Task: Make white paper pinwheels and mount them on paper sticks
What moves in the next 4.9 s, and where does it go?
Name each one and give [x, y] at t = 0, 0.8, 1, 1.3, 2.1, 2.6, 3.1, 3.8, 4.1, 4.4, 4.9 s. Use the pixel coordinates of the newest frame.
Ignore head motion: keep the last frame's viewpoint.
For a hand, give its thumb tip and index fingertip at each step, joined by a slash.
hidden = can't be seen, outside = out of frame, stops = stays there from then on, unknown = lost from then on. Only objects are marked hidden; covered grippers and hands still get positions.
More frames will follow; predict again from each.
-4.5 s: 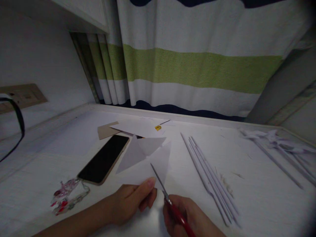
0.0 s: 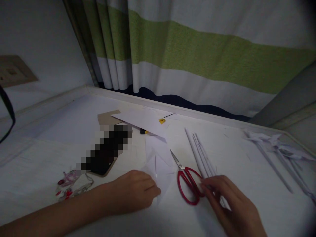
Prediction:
white paper square with diagonal cuts: hidden [150, 197] [146, 204] [142, 210] [143, 213] [142, 214] [142, 214] [140, 212] [141, 213] [140, 215] [140, 216]
small toothpick pin: [200, 184] [153, 185] [149, 192] [149, 198] [147, 202] [147, 203] [147, 203] [147, 199] [148, 201] [147, 204] [147, 207]
right hand: [206, 191]/[202, 186] [162, 196]/[154, 190] [159, 205]/[150, 197] [157, 209]/[150, 205] [151, 212]/[146, 209] [153, 210]/[146, 211] [151, 211]/[146, 211] [151, 213]/[146, 207] [150, 217]/[146, 212] [150, 215]/[146, 212] [148, 219]/[150, 210]

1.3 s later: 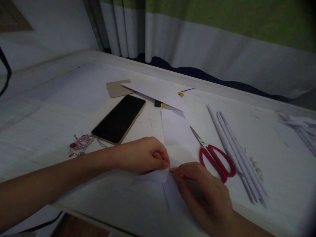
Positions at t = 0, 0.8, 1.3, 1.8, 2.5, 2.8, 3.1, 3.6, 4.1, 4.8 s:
white paper square with diagonal cuts: [162, 180] [163, 184] [162, 184] [162, 185] [161, 182] [162, 183] [162, 185] [162, 186] [163, 188] [175, 189]
small toothpick pin: [171, 169] [169, 173] [167, 174] [167, 174] [169, 170] [170, 173] [169, 175] [171, 178] hidden hidden
left hand: [169, 167]/[168, 171] [168, 169]/[168, 177] [166, 169]/[168, 177] [165, 170]/[168, 178] [170, 168]/[170, 174] [170, 170]/[172, 177] [170, 173]/[172, 181] [171, 173]/[172, 179] [171, 178]/[169, 182] [164, 215]/[170, 193]
right hand: [181, 181]/[173, 177] [174, 184]/[167, 180] [175, 182]/[168, 182] [172, 182]/[167, 182] [174, 185]/[169, 178] [173, 188]/[169, 183] [173, 187]/[169, 183] [172, 191]/[175, 182] [174, 201]/[170, 182] [183, 213]/[182, 196]

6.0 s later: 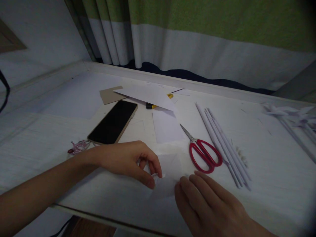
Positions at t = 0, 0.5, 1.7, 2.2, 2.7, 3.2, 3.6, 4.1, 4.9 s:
white paper square with diagonal cuts: [166, 177] [166, 181] [169, 184] [171, 182] [171, 183] [169, 182] [169, 181] [169, 180] [170, 179]
small toothpick pin: [155, 175] hidden hidden hidden [167, 188] [168, 184] [169, 181] [169, 180] [171, 178]
left hand: [154, 189]/[161, 179] [159, 194]/[165, 184] [161, 210]/[167, 195] [165, 206]/[168, 191] [168, 204]/[168, 191] [171, 205]/[167, 180] [172, 201]/[168, 179] [171, 204]/[170, 182] [171, 200]/[173, 181]
right hand: [193, 202]/[177, 194] [188, 202]/[173, 191] [172, 183]/[171, 180] [176, 185]/[165, 181] [176, 185]/[165, 183] [175, 185]/[167, 183] [179, 186]/[175, 185] [178, 186]/[174, 183] [176, 184]/[172, 180]

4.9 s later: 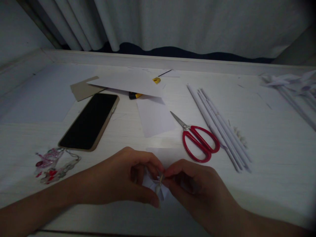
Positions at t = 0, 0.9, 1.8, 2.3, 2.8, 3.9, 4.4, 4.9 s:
left hand: [160, 207]/[163, 181] [161, 203]/[167, 177] [163, 205]/[162, 185] [163, 201]/[161, 176] [165, 204]/[165, 173] [170, 201]/[164, 178] stops
right hand: [169, 183]/[162, 180] [170, 182]/[164, 182] [171, 172]/[165, 174] [172, 176]/[164, 175] [170, 174]/[164, 173] [171, 180]/[166, 179] stops

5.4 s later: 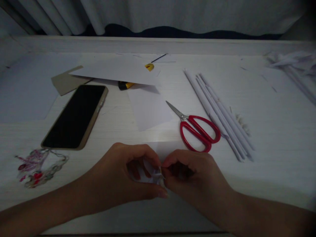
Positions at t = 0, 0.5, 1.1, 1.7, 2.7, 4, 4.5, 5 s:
white paper square with diagonal cuts: [157, 172] [157, 173] [158, 172] [160, 172] [160, 173] [156, 171] [159, 168] [164, 170]
left hand: [168, 199]/[161, 175] [167, 196]/[159, 171] [164, 195]/[158, 169] [164, 191]/[158, 175] [162, 194]/[162, 178] [163, 192]/[159, 167] [162, 185]/[154, 167] [162, 195]/[159, 179]
right hand: [167, 173]/[162, 173] [167, 174]/[163, 173] [168, 170]/[162, 169] [166, 167]/[157, 159] [167, 170]/[158, 171] [168, 174]/[166, 172] [170, 165]/[164, 164] [170, 164]/[161, 162]

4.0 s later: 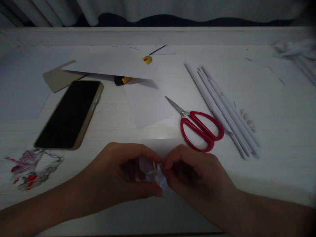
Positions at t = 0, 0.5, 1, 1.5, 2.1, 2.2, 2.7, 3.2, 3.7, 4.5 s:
white paper square with diagonal cuts: [156, 171] [158, 168] [163, 170] [162, 172] [161, 173] [158, 170] [156, 170] [156, 170] [156, 170] [162, 171]
small toothpick pin: [155, 167] [159, 169] hidden hidden hidden [159, 172] [159, 171] [157, 170] [157, 170] hidden
left hand: [162, 193]/[158, 167] [162, 186]/[153, 167] [162, 197]/[159, 180] [162, 196]/[160, 177] [162, 196]/[157, 175] [163, 197]/[155, 169] [162, 196]/[159, 168] [164, 195]/[159, 168] [161, 187]/[156, 167] [162, 197]/[159, 176]
right hand: [168, 174]/[165, 173] [170, 165]/[163, 164] [170, 164]/[160, 162] [169, 166]/[161, 165] [169, 166]/[161, 166] [169, 167]/[160, 166] [167, 168]/[161, 166] [168, 171]/[166, 169] [167, 169]/[162, 167] [169, 163]/[161, 164]

